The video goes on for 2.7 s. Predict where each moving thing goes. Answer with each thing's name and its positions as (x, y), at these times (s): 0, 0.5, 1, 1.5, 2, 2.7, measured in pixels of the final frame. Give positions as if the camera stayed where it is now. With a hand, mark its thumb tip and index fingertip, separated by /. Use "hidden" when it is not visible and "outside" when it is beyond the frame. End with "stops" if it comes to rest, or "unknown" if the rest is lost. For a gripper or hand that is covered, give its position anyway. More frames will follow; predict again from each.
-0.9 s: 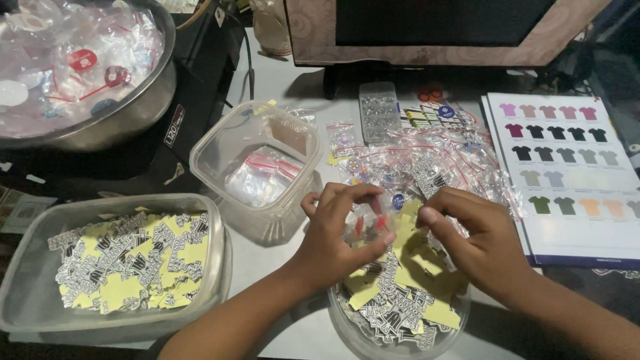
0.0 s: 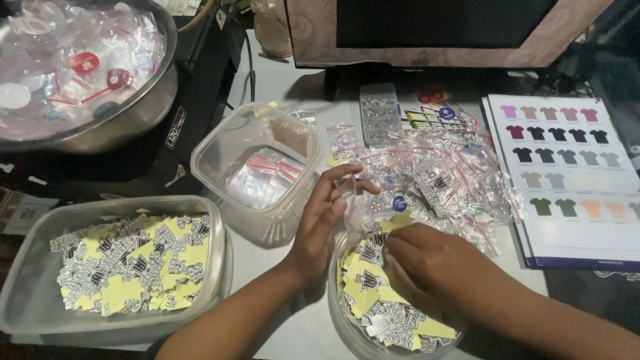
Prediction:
small clear zip bag with red seal: (354, 203) (360, 210) (368, 214) stops
left hand: (343, 203)/(360, 172) (376, 216)/(373, 178) (385, 231)/(383, 188) stops
right hand: (386, 262)/(397, 267) (362, 306)/(382, 299) (360, 296)/(364, 291) (358, 291)/(373, 294) (365, 304)/(387, 308) (373, 280)/(370, 290)

